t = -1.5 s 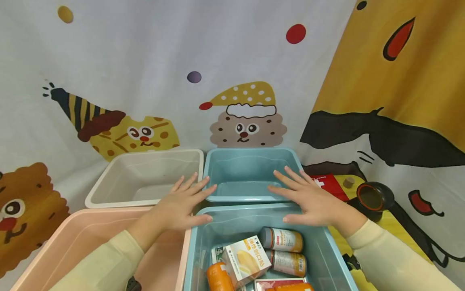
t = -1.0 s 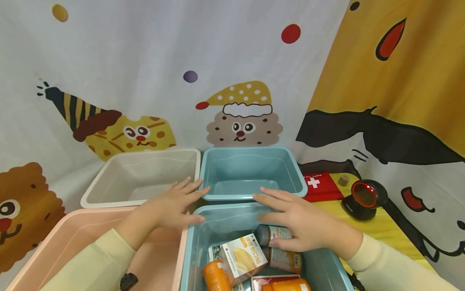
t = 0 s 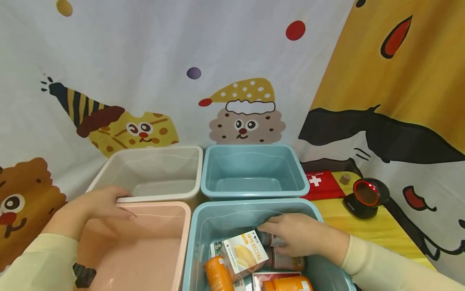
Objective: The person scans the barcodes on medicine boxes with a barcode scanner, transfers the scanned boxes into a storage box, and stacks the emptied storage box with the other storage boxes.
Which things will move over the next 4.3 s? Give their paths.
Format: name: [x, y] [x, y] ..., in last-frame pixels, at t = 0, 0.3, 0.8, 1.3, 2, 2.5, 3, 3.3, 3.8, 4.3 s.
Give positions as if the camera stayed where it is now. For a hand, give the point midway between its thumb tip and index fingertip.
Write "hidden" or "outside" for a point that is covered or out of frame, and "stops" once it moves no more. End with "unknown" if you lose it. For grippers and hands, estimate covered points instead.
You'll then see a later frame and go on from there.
white and yellow medicine box: [244, 254] [244, 254] [244, 254] [244, 254] [244, 254] [244, 254] [244, 254] [243, 252] [244, 241] [244, 240]
right hand: [269, 244] [276, 244] [284, 250] [280, 256] [285, 263] [260, 246] [254, 249] [254, 252] [255, 241] [256, 235]

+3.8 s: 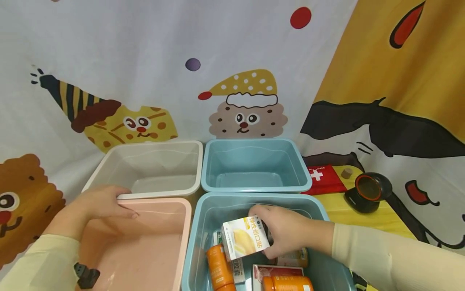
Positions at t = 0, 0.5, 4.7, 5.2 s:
white and yellow medicine box: [246, 238] [246, 238] hidden [344, 197]

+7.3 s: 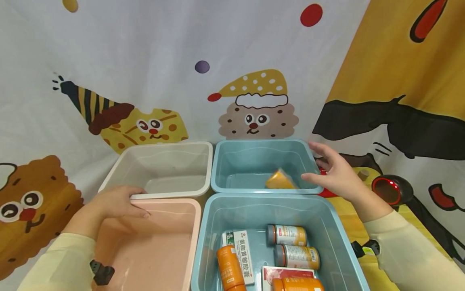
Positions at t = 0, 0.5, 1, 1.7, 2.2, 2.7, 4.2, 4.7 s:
orange medicine bottle: [298, 285] [298, 285] [298, 285] [298, 285] [297, 287] hidden [275, 242] [279, 223]
right hand: [308, 160] [305, 178] [293, 233] [293, 288] outside unknown

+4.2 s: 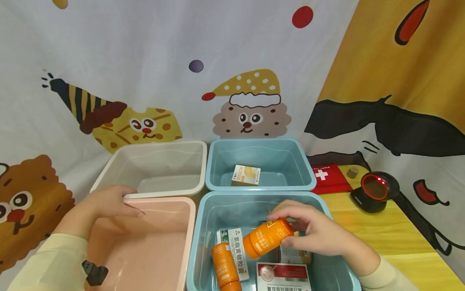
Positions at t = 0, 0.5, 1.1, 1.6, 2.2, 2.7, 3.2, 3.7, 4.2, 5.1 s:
orange medicine bottle: [269, 237] [273, 219] [279, 211] [284, 204] [303, 201] [351, 182] [353, 188] [363, 193] [366, 193] [354, 191]
right hand: [277, 232] [286, 217] [289, 210] [294, 211] [316, 204] [358, 192] [356, 194] [364, 197] [368, 197] [356, 199]

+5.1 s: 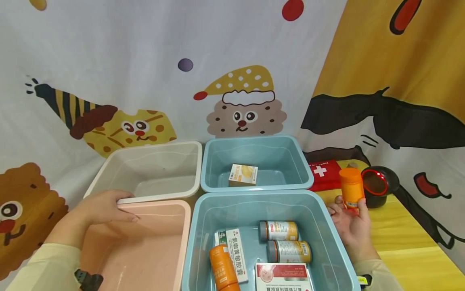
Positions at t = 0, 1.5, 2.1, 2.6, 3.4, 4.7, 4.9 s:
orange medicine bottle: [352, 188] [335, 185] [354, 179] [354, 177] [354, 176] [348, 180] [356, 178]
right hand: [355, 195] [341, 193] [354, 187] [351, 182] [352, 179] [344, 183] [353, 183]

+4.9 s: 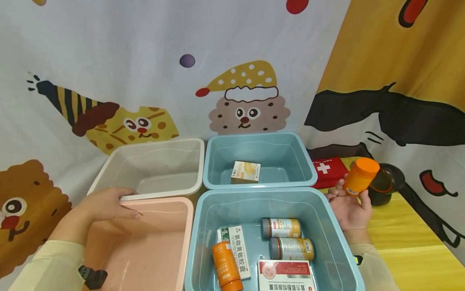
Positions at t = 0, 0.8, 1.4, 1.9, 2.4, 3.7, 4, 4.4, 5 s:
orange medicine bottle: [360, 176] [366, 177] [367, 177] [344, 177] [338, 177] [364, 177] [359, 181] [357, 182] [374, 164]
right hand: [357, 181] [364, 184] [365, 184] [344, 182] [345, 184] [365, 184] [359, 189] [359, 189] [372, 172]

